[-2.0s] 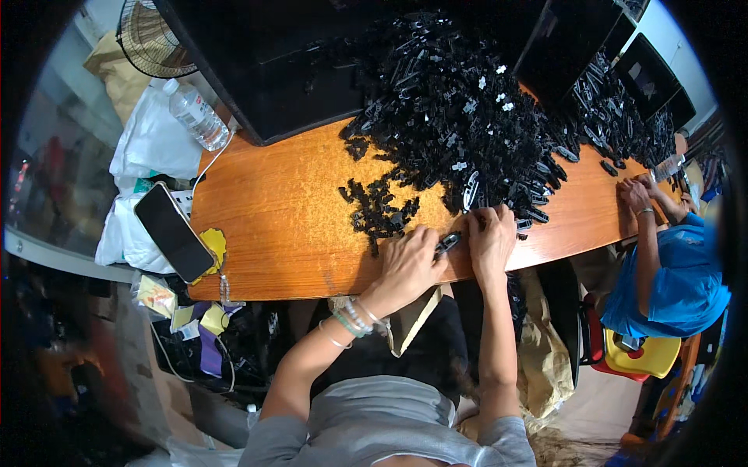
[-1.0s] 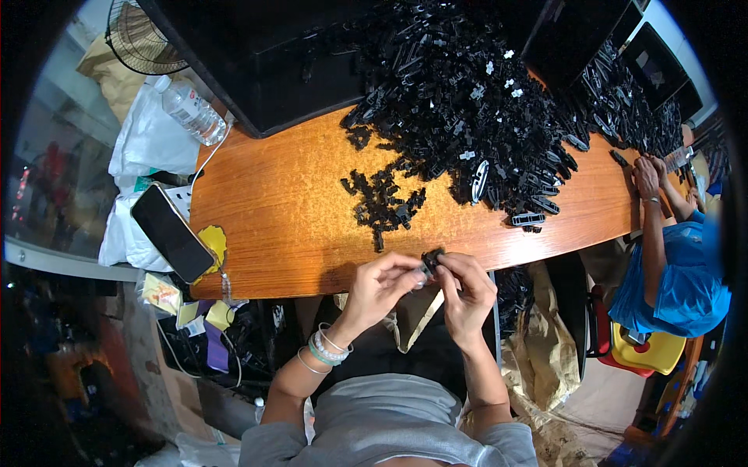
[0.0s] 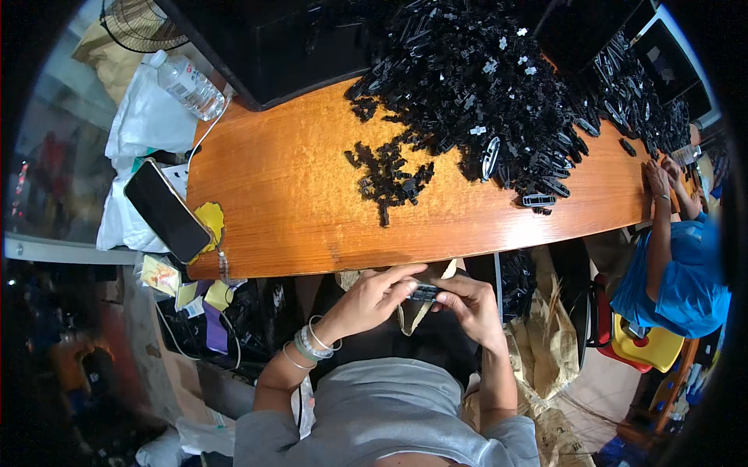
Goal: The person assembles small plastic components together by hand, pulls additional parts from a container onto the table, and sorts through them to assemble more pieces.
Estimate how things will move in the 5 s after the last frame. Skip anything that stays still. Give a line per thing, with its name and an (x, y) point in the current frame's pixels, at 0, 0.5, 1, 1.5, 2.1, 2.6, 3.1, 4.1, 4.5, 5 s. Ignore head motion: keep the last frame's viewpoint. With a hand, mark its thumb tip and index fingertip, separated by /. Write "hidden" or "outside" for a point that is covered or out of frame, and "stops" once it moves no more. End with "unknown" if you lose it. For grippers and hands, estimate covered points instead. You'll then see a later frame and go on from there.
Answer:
brown paper sack: (409, 313) (404, 301) (404, 294) stops
heap of black plastic parts: (432, 35) (432, 35) (432, 35) (430, 40) (365, 66) (338, 106) (327, 111) (327, 130) (336, 125) (341, 125)
left hand: (411, 291)/(416, 275) (374, 346)/(374, 345) (425, 253)/(442, 210) (422, 240)/(436, 201) (438, 208)/(460, 178) (440, 215)/(454, 175) (432, 212)/(439, 184) (456, 229)/(473, 197) (452, 217)/(466, 191) (438, 223)/(455, 198)
right hand: (437, 295)/(432, 282) (455, 264)/(450, 256) (452, 22)/(458, 12) outside (381, 9)/outside (346, 45)/(364, 37) (344, 80)/(361, 65) (391, 0)/outside (358, 30)/(361, 32) (370, 66)/(371, 59)

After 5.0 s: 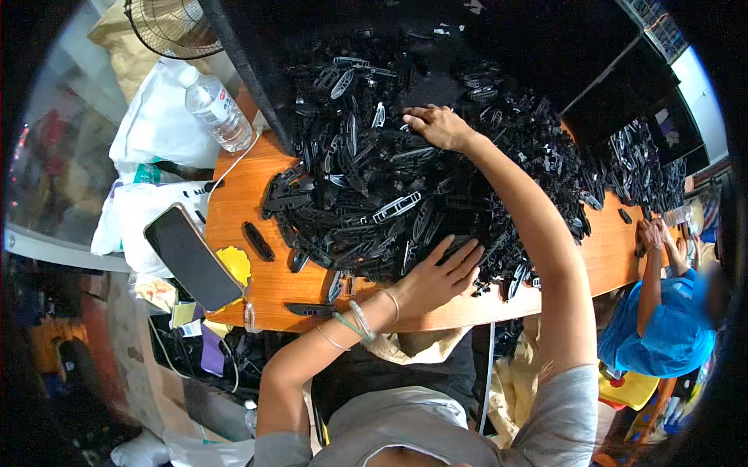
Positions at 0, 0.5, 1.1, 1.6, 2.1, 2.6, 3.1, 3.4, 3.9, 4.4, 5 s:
brown paper sack: (418, 346) (418, 346) (421, 336) (425, 345) hidden hidden hidden hidden hidden (365, 346) (415, 340)
left hand: (452, 288)/(469, 267) (440, 293)/(455, 269) (389, 348)/(389, 332) (380, 349)/(389, 339) (321, 349)/(329, 339) (364, 331)/(358, 321) (392, 313)/(384, 309) (401, 313)/(395, 312) (375, 299)/(375, 298) (309, 343)/(306, 340) (326, 342)/(329, 334)
right hand: (401, 122)/(400, 110) (581, 348)/(475, 391) (625, 437)/(632, 430) (398, 353)/(395, 337) (346, 352)/(333, 339) (297, 330)/(272, 323) unknown

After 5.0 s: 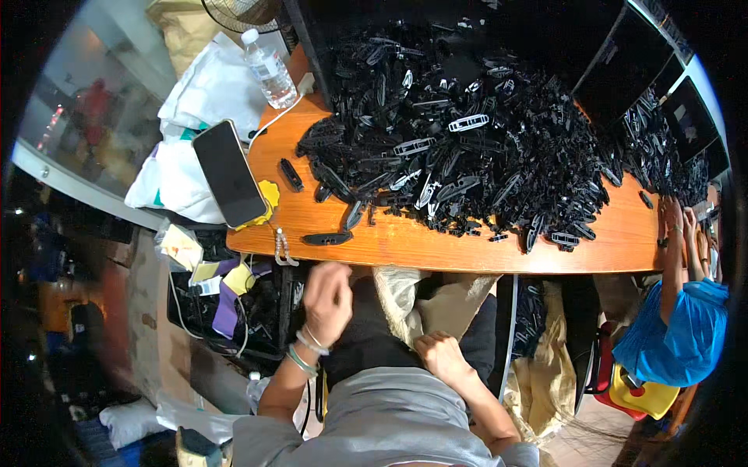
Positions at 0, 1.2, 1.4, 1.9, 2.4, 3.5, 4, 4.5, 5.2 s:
brown paper sack: (432, 304) (410, 299) stops
black oblong plastic housing: (327, 238) (441, 250) (429, 258) (421, 277) (425, 278) hidden hidden hidden hidden
black oblong plastic housing: (353, 216) (353, 216) (353, 216) (353, 216) (353, 216) (346, 215) (348, 230) (412, 278) (423, 294)
small black plastic clip: hidden hidden hidden hidden hidden (492, 240) (470, 258) (431, 280) hidden
left hand: (341, 279)/(344, 268) (427, 265)/(420, 255) (432, 282)/(423, 234) (424, 297)/(423, 274) (425, 294)/(428, 278) (347, 222)/(338, 211) (337, 245)/(335, 235) (416, 289)/(421, 272) (395, 250)/(392, 246)
right hand: (416, 349)/(415, 345) (445, 263)/(444, 253) (440, 268)/(439, 262) (435, 287)/(438, 280) (443, 289)/(446, 285) (495, 253)/(495, 238) (478, 262)/(479, 248) (437, 285)/(439, 273) (440, 298)/(436, 287)

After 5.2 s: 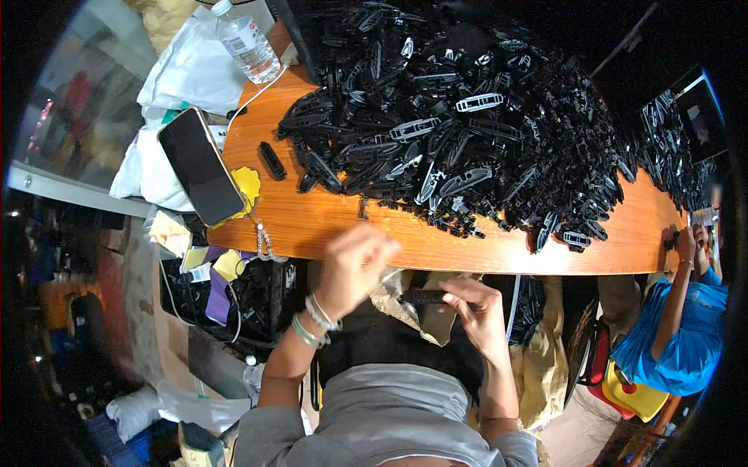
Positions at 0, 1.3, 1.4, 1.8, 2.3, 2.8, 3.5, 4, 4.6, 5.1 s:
black oblong plastic housing: hidden (389, 255) (382, 262) (382, 261) (413, 289) hidden hidden hidden hidden hidden
black oblong plastic housing: hidden hidden hidden hidden hidden (384, 201) (379, 244) (414, 286) hidden hidden
black oblong plastic housing: hidden (341, 199) (341, 199) (341, 199) (341, 199) (341, 199) (341, 199) (341, 199) (344, 217) (364, 251)
left hand: (394, 247)/(390, 242) (379, 264)/(374, 226) (382, 268)/(378, 232) (387, 273)/(385, 253) (399, 255)/(396, 253) (374, 212)/(367, 201) (382, 255)/(387, 235) (413, 293)/(417, 284) (353, 225)/(343, 217) (382, 260)/(378, 239)
right hand: (442, 299)/(438, 286) (407, 253)/(404, 246) (403, 259)/(401, 251) (408, 268)/(413, 255) (436, 290)/(431, 277) (416, 229)/(415, 216) (414, 256)/(408, 243) (430, 292)/(431, 274) (397, 222)/(395, 215) (410, 251)/(407, 236)

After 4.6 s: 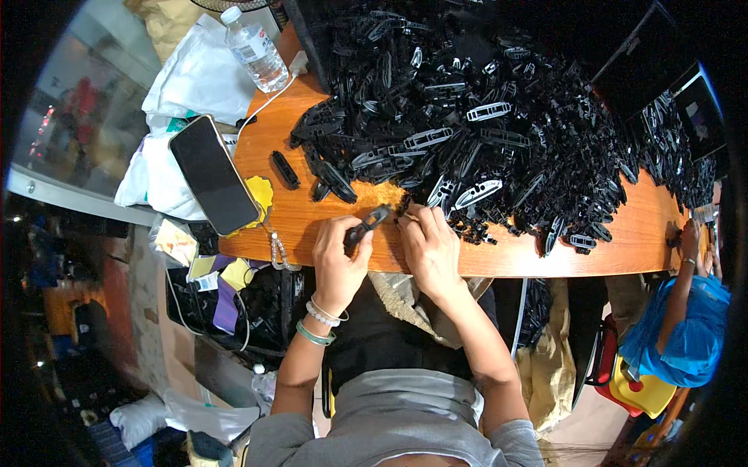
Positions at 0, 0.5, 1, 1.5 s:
black oblong plastic housing: (367, 225) (391, 258) (403, 274) (412, 280)
left hand: (367, 233)/(358, 225) (397, 267)/(393, 247) (411, 285)/(410, 255) (413, 285)/(416, 272)
right hand: (410, 230)/(408, 223) (425, 257)/(422, 243) (423, 271)/(423, 261) (424, 287)/(426, 268)

